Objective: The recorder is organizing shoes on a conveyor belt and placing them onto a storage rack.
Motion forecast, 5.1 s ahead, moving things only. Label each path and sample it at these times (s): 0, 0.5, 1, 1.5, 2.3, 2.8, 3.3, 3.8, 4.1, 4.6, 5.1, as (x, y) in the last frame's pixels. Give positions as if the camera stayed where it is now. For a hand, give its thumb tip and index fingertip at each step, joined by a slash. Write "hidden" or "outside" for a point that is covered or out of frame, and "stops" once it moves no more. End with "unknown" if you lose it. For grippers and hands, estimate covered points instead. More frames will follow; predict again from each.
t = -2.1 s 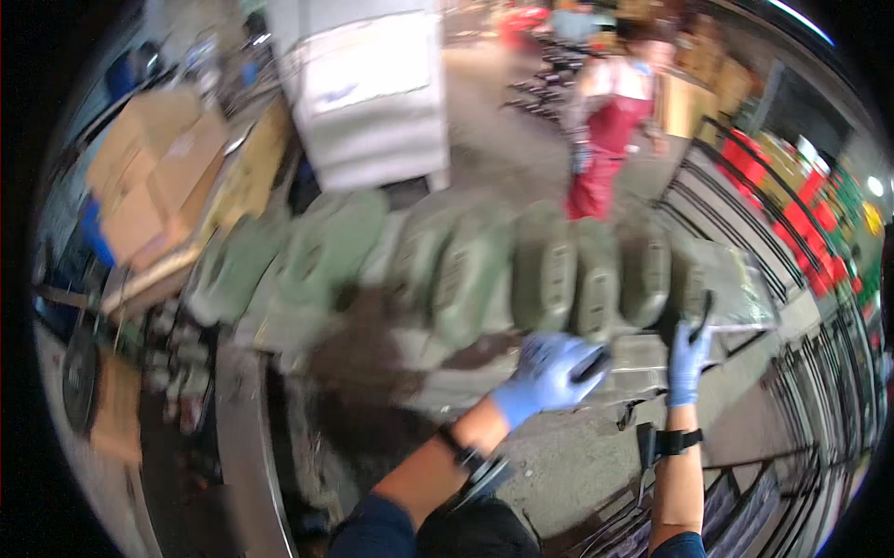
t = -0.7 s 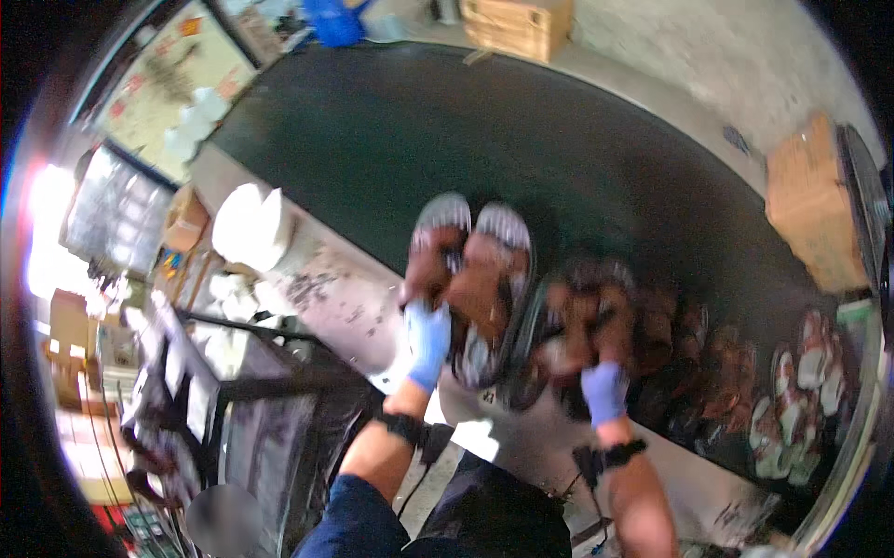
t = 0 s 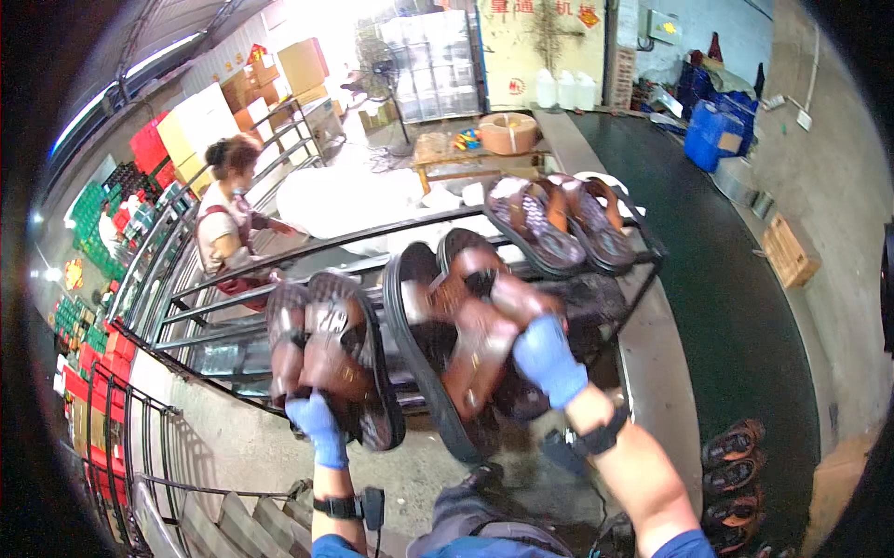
pair of brown sandals: (332, 356) (450, 246) (450, 246) (450, 246) (450, 246) (450, 246) (450, 246) hidden hidden hidden hidden
pair of brown sandals: (468, 328) (562, 230) (562, 230) (562, 230) (562, 230) (562, 230) (562, 230) hidden hidden hidden hidden
pair of brown sandals: (733, 458) (733, 458) (739, 453) (671, 448) (226, 414) (200, 301) (303, 266) hidden hidden hidden hidden
pair of brown sandals: (732, 523) (732, 523) (733, 511) (675, 526) (261, 323) (274, 289) (274, 289) hidden hidden hidden hidden
brown sandal: hidden hidden (723, 551) (723, 551) (723, 551) (723, 551) (723, 551) (723, 551) (732, 540) (766, 506) (733, 524)
brown sandal: hidden hidden (751, 541) (751, 541) (751, 541) (751, 541) (751, 541) (751, 541) (751, 541) (757, 539) outside
green shoe last: hidden hidden hidden hidden hidden hidden hidden outside (721, 557) (751, 508) outside
green shoe last: hidden hidden hidden hidden hidden hidden hidden outside outside (731, 556) outside
left hand: (314, 381)/(316, 384) (315, 325)/(301, 307) (710, 470)/(725, 433) (655, 455)/(640, 452) (239, 443)/(232, 436) (201, 301)/(196, 304) (376, 428)/(373, 421) outside/(677, 554) outside/(703, 543) (735, 521)/(754, 495) outside
right hand: (500, 315)/(497, 286) (517, 365)/(527, 336) (715, 521)/(729, 534) (677, 539)/(691, 536) (247, 301)/(258, 295) (318, 424)/(316, 400) outside outside outside (732, 551)/(752, 549) outside

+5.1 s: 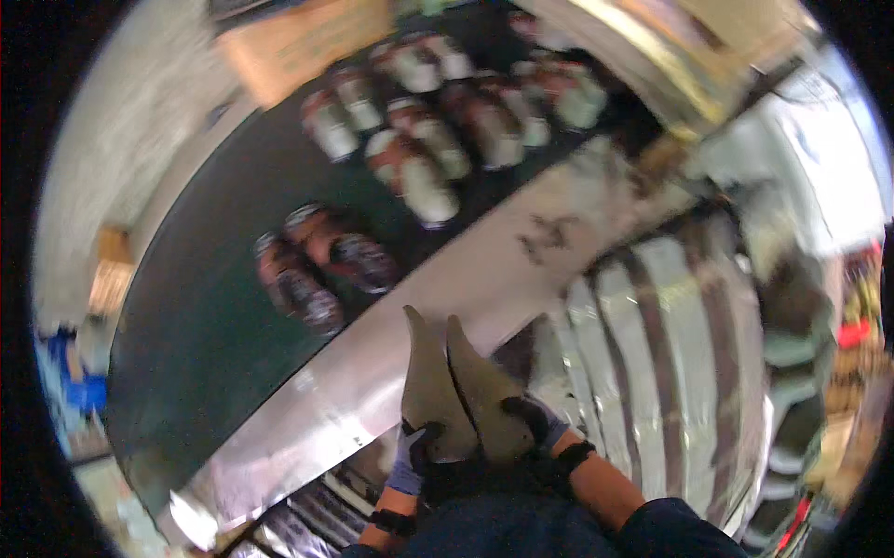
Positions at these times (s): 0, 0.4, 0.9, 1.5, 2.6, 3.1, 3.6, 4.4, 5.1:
brown sandal: (298, 283) (298, 283) (298, 283) (255, 373) hidden hidden hidden hidden hidden
brown sandal: (342, 248) (342, 248) (342, 248) (285, 342) hidden hidden hidden hidden hidden
green shoe last: (433, 398) (662, 321) (702, 291) hidden hidden hidden hidden hidden hidden
green shoe last: (486, 395) (676, 364) (717, 339) hidden hidden hidden hidden hidden hidden
brown sandal: (408, 174) (408, 174) (408, 174) (408, 174) (408, 174) (347, 188) (344, 253) stops
brown sandal: (427, 135) (427, 135) (427, 135) (427, 135) (427, 135) (396, 168) (386, 223) stops
green shoe last: (423, 191) (423, 191) (423, 191) (423, 191) (423, 191) (348, 216) (503, 407) hidden hidden
green shoe last: (443, 149) (443, 149) (443, 149) (443, 149) (443, 149) (414, 200) (547, 408) hidden hidden
brown sandal: (482, 123) (482, 123) (482, 123) (482, 123) (482, 123) (482, 123) (482, 123) (482, 123) (430, 169)
brown sandal: (514, 109) (514, 109) (514, 109) (514, 109) (514, 109) (514, 109) (514, 109) (514, 109) (468, 152)
green shoe last: (496, 139) (496, 139) (496, 139) (496, 139) (496, 139) (496, 139) (496, 139) (496, 139) (443, 231)
green shoe last: (528, 123) (528, 123) (528, 123) (528, 123) (528, 123) (528, 123) (528, 123) (528, 123) (486, 203)
left hand: (435, 431)/(426, 405) (668, 321)/(667, 285) (426, 323)/(405, 313) (281, 373)/(276, 376) (378, 316)/(336, 301) (368, 231)/(327, 210) (500, 441)/(493, 415) (593, 275)/(586, 240) (463, 253)/(413, 235)
right hand: (501, 407)/(493, 386) (686, 349)/(687, 338) (616, 395)/(619, 380) (551, 374)/(549, 362) (527, 320)/(527, 304) (398, 200)/(421, 162) (563, 438)/(558, 418) (657, 371)/(665, 352) (480, 235)/(505, 199)

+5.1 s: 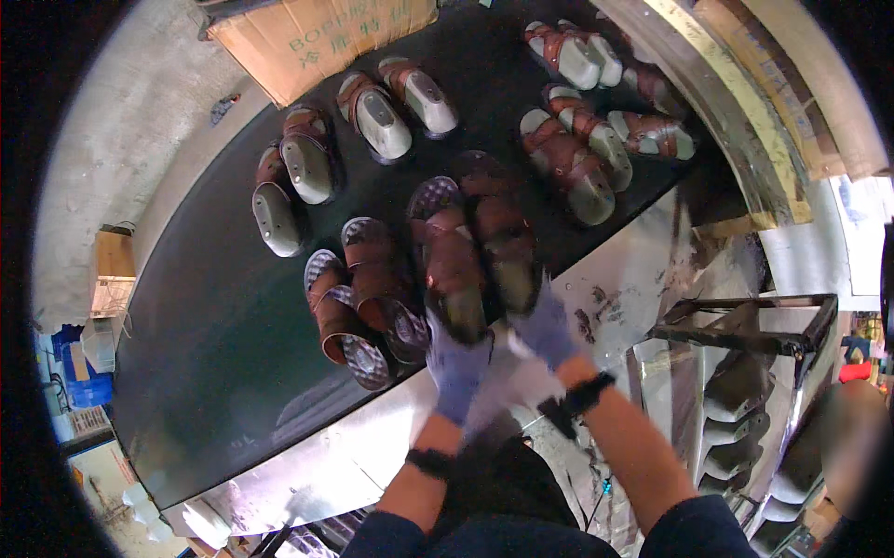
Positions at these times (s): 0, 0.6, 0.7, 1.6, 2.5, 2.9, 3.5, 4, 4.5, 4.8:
brown sandal: (344, 318) (344, 318) (344, 318) (338, 322) outside outside hidden hidden hidden hidden
brown sandal: (384, 286) (384, 286) (384, 286) (383, 302) outside outside hidden hidden hidden hidden
brown sandal: (447, 254) (610, 444) (610, 444) (432, 287) outside outside hidden hidden hidden hidden
brown sandal: (500, 227) (654, 404) (654, 404) (483, 242) outside outside hidden hidden hidden hidden
green shoe last: (461, 310) (652, 528) (677, 536) hidden hidden hidden hidden hidden hidden hidden
green shoe last: (517, 286) (665, 545) (680, 554) hidden hidden hidden hidden hidden hidden hidden
brown sandal: (275, 198) (275, 198) (275, 198) (275, 198) (275, 198) (275, 198) (275, 198) (257, 214) (316, 345) (302, 346)
brown sandal: (309, 151) (309, 151) (309, 151) (309, 151) (309, 151) (309, 151) (309, 151) (289, 171) (353, 316) (347, 343)
green shoe last: (277, 218) (277, 218) (277, 218) (277, 218) (277, 218) (277, 218) (277, 218) (255, 247) (393, 444) (527, 504)
green shoe last: (310, 169) (310, 169) (310, 169) (310, 169) (310, 169) (310, 169) (310, 169) (292, 206) (439, 411) (563, 501)
left hand: (484, 334)/(425, 305) (628, 541)/(642, 513) (676, 538)/(682, 516) (394, 334)/(362, 341) outside outside (334, 457)/(303, 443) (271, 238)/(241, 223) (416, 472)/(389, 445) (514, 523)/(513, 495)
right hand: (506, 313)/(539, 267) outside/(654, 547) (678, 557)/(682, 549) (492, 307)/(522, 261) outside outside (355, 344)/(351, 320) (274, 197)/(282, 154) (458, 453)/(465, 415) (572, 521)/(570, 501)

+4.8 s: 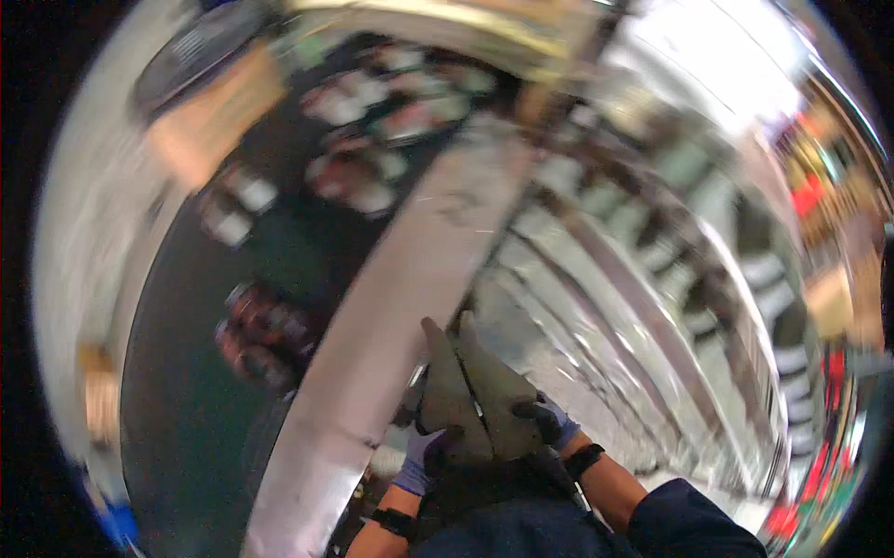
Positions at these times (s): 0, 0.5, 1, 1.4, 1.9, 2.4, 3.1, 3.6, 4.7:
brown sandal: (254, 357) (254, 357) (254, 357) (254, 357) (254, 357) (254, 357) (254, 357) hidden (380, 478)
brown sandal: (272, 321) (272, 321) (272, 321) (272, 321) (272, 321) (272, 321) (272, 321) hidden (371, 444)
green shoe last: (450, 398) (703, 412) hidden hidden hidden hidden hidden hidden hidden
green shoe last: (496, 391) (710, 438) hidden hidden hidden hidden hidden hidden hidden
brown sandal: (223, 216) (223, 216) (223, 216) (223, 216) (213, 224) (306, 284) (306, 284) hidden (380, 392)
brown sandal: (249, 188) (249, 188) (249, 188) (249, 188) (238, 196) (319, 256) hidden hidden (363, 354)
green shoe last: (230, 226) (230, 226) (230, 226) (230, 226) (232, 242) (405, 365) (732, 417) hidden hidden
green shoe last: (256, 194) (256, 194) (256, 194) (256, 194) (261, 210) (441, 337) (742, 434) hidden hidden
left hand: (460, 432)/(451, 410) (720, 408)/(720, 389) (619, 383)/(615, 363) (267, 251)/(240, 249) (231, 228)/(208, 227) (416, 384)/(393, 372) (744, 410)/(743, 397) (664, 413)/(662, 397) (396, 467)/(398, 475)
right hand: (521, 409)/(512, 395) (728, 434)/(728, 425) (667, 409)/(669, 402) (350, 257)/(351, 237) (251, 211)/(248, 179) (462, 359)/(459, 338) (739, 442)/(746, 432) (686, 428)/(683, 423) (399, 370)/(379, 355)

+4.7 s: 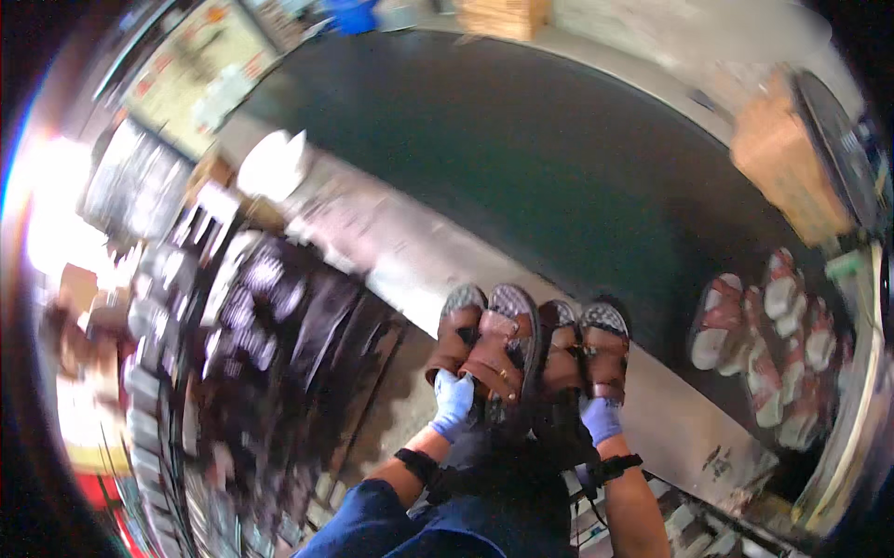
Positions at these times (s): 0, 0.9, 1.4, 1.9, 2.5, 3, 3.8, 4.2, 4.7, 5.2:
brown sandal: (455, 346) outside hidden hidden hidden hidden hidden hidden hidden hidden
brown sandal: (503, 349) (259, 552) hidden hidden hidden hidden hidden hidden hidden hidden
brown sandal: (559, 363) (241, 517) hidden hidden hidden hidden hidden hidden hidden hidden
brown sandal: (605, 353) (221, 500) hidden hidden hidden hidden hidden hidden hidden hidden
brown sandal: (717, 321) (717, 321) (717, 321) (717, 321) (694, 250) (557, 223) stops
brown sandal: (754, 332) (754, 332) (754, 332) (754, 332) (726, 282) (590, 248) stops
green shoe last: (711, 343) (711, 343) (711, 343) (711, 343) (680, 269) (595, 401) hidden hidden hidden hidden
green shoe last: (748, 351) (748, 351) (748, 351) (748, 351) (714, 306) (644, 422) hidden hidden hidden hidden
brown sandal: (773, 382) (773, 382) (773, 382) (773, 382) (773, 382) (773, 382) (773, 382) (729, 345) (712, 289) (647, 283)
brown sandal: (777, 356) (777, 356) (777, 356) (777, 356) (777, 356) (777, 356) (777, 356) (777, 356) (748, 351) (688, 311)
green shoe last: (775, 404) (775, 404) (775, 404) (775, 404) (775, 404) (775, 404) (775, 404) (731, 379) (712, 313) (637, 334)
green shoe last: (774, 374) (774, 374) (774, 374) (774, 374) (774, 374) (774, 374) (774, 374) (774, 374) (730, 375) (665, 353)
left hand: (469, 367)/(456, 364) outside (233, 532)/(230, 531) (621, 440)/(628, 406) (691, 279)/(689, 235) (570, 433)/(577, 400) (653, 547)/(660, 538) (730, 410)/(743, 386) (703, 333)/(709, 286) (624, 371)/(616, 324)
right hand: (580, 385)/(597, 364) (228, 499)/(229, 490) (414, 506)/(424, 490) (633, 475)/(641, 468) (707, 295)/(734, 298) (612, 452)/(622, 435) outside (728, 452)/(742, 447) (731, 367)/(752, 368) (645, 367)/(680, 352)

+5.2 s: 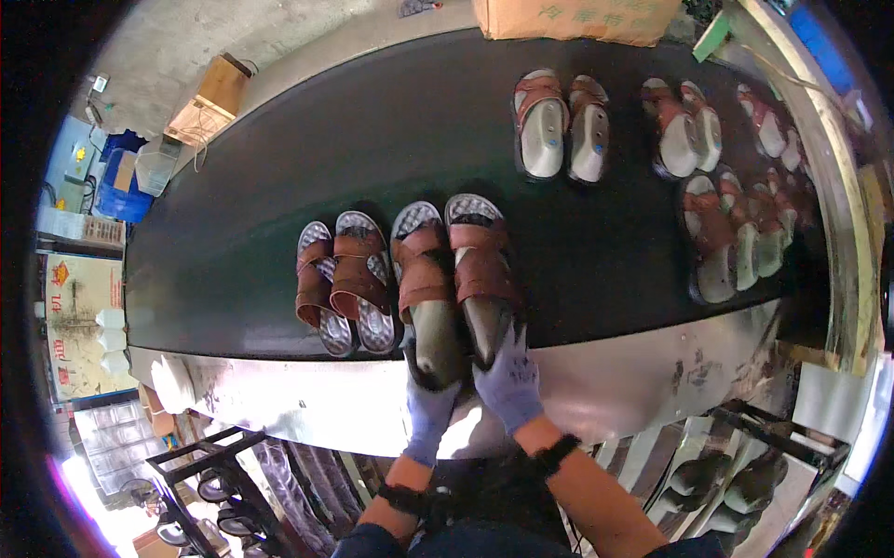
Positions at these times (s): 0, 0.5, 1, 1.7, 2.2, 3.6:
green shoe last: (436, 342) (577, 507) (663, 535) hidden hidden hidden
green shoe last: (492, 331) (594, 532) (635, 549) hidden hidden hidden
brown sandal: (541, 123) (541, 123) (541, 123) (539, 111) (532, 263) (626, 297)
brown sandal: (588, 128) (588, 128) (588, 128) (586, 125) (584, 258) hidden
green shoe last: (542, 141) (542, 141) (542, 141) (528, 153) (523, 331) hidden
green shoe last: (591, 145) (591, 145) (591, 145) (583, 159) (595, 324) hidden
left hand: (456, 381)/(416, 341) (546, 524)/(554, 497) (652, 549)/(656, 539) (546, 134)/(509, 97) (541, 356)/(498, 314) (728, 310)/(734, 267)
right hand: (476, 363)/(513, 315) (572, 550)/(580, 536) (636, 557)/(643, 555) (578, 152)/(612, 124) (586, 353)/(624, 310) (695, 434)/(706, 418)

